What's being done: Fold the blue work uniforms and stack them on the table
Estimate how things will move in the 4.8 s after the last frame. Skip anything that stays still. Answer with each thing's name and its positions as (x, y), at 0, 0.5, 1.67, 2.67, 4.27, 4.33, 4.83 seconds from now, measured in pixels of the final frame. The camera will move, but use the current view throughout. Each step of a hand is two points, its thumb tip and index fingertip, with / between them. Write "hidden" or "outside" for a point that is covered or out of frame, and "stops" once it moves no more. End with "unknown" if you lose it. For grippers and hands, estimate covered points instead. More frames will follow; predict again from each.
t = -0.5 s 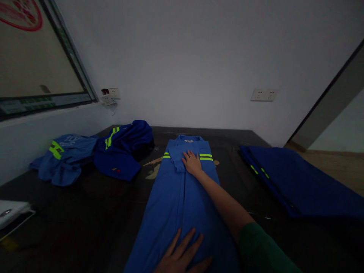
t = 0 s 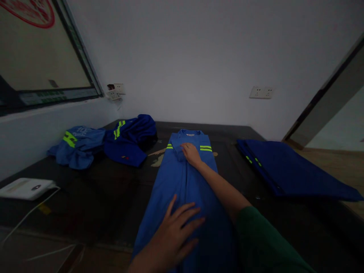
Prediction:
light blue work shirt with reflective stripes: (185, 186) (186, 192) (189, 204) (223, 200) (193, 187) (193, 185) (192, 183)
left hand: (191, 236)/(204, 218) (137, 268)/(156, 232) (144, 264)/(166, 256) (153, 169)/(158, 154) (189, 161)/(191, 154) (187, 160)/(189, 153) (166, 154)/(164, 151)
right hand: (183, 148)/(180, 146) (254, 264)/(232, 238) outside/(232, 267) (357, 207)/(327, 168) (196, 161)/(196, 154) (198, 162)/(197, 154) (216, 159)/(219, 152)

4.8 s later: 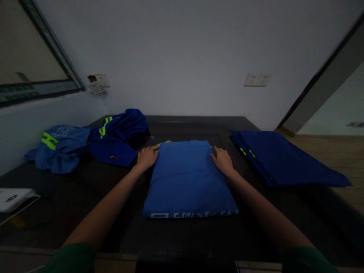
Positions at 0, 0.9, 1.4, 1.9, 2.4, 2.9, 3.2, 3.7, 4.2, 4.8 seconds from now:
left hand: (159, 151)/(157, 148) (162, 145)/(161, 142) (179, 187)/(186, 175) (170, 209)/(181, 194) (142, 220)/(145, 202) (148, 219)/(149, 205) (147, 216)/(147, 204) (145, 215)/(149, 202) (189, 219)/(193, 198) (158, 188)/(161, 182)
right hand: (211, 154)/(213, 147) (210, 146)/(210, 141) (199, 178)/(197, 167) (205, 192)/(198, 179) (239, 208)/(235, 197) (234, 207)/(231, 196) (234, 210)/(229, 199) (234, 211)/(229, 202) (195, 211)/(193, 192) (223, 193)/(217, 185)

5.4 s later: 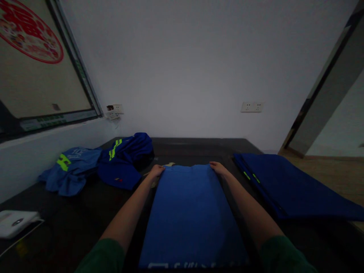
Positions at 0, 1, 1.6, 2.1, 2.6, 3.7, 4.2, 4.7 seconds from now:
light blue work shirt with reflective stripes: (191, 212) (191, 213) (194, 213) (295, 184) (312, 183) (260, 173) stops
dark blue work jacket with reflective stripe: (125, 159) (125, 159) (125, 159) (125, 159) (125, 159) (125, 159) (143, 166) (163, 173)
left hand: (169, 168)/(166, 171) (164, 181)/(162, 184) (165, 180)/(170, 184) (231, 150)/(237, 150) unknown
right hand: (211, 166)/(208, 164) (236, 213)/(232, 203) (227, 214)/(220, 201) (320, 173)/(307, 166) (349, 177)/(342, 175) unknown

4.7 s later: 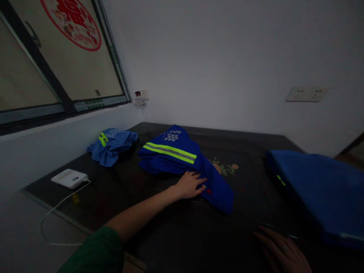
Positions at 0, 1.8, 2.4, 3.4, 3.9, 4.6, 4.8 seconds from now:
dark blue work jacket with reflective stripe: (182, 161) hidden (202, 204) (214, 105) (207, 153) (202, 191) (196, 205)
left hand: (205, 189)/(207, 180) (181, 130)/(180, 133) (170, 199)/(173, 189) outside unknown

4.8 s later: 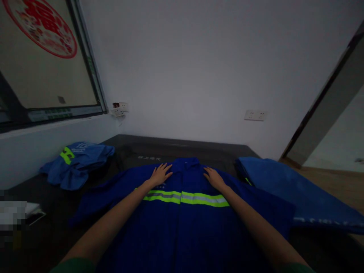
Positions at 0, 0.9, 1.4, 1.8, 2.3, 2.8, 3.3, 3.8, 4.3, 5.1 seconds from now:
dark blue work jacket with reflective stripe: (181, 220) (179, 223) (180, 225) (180, 225) (180, 225) (179, 227) (180, 221) (179, 225) stops
left hand: (170, 174)/(171, 167) (181, 165)/(181, 161) (178, 163)/(180, 160) (173, 165)/(175, 163) (175, 161)/(174, 163) (175, 160)/(176, 162) (176, 154)/(175, 156) (179, 163)/(181, 160) (193, 163)/(192, 163) (193, 159)/(194, 160)
right hand: (206, 175)/(205, 170) (197, 169)/(192, 166) (203, 180)/(196, 180) (196, 167)/(190, 168) (194, 171)/(196, 169) (195, 166)/(196, 163) (201, 158)/(201, 160) (202, 167)/(200, 163) (196, 179)/(194, 177) unknown

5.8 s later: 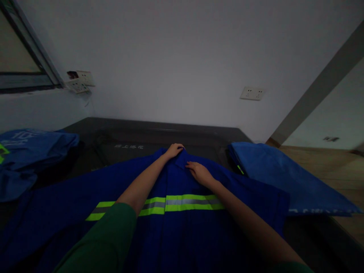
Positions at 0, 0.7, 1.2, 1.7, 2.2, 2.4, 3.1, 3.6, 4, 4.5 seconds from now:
dark blue work jacket with reflective stripe: (166, 220) (166, 219) (167, 218) (167, 216) (167, 215) (167, 216) (168, 217) (168, 218) (167, 219) (167, 198)
left hand: (183, 149)/(186, 150) (161, 146)/(162, 143) (160, 155)/(157, 149) (157, 151)/(164, 149) (163, 151)/(163, 150) (163, 150)/(162, 149) (168, 159)/(167, 150) (145, 152)/(146, 148) (133, 156)/(133, 158) (134, 144)/(135, 142)
right hand: (191, 169)/(185, 167) (183, 161)/(180, 159) (178, 159)/(181, 151) (181, 150)/(180, 150) (180, 152)/(182, 150) (181, 151)/(182, 149) (178, 159)/(181, 148) (193, 159)/(195, 152) (210, 159)/(211, 162) (207, 148)/(209, 143)

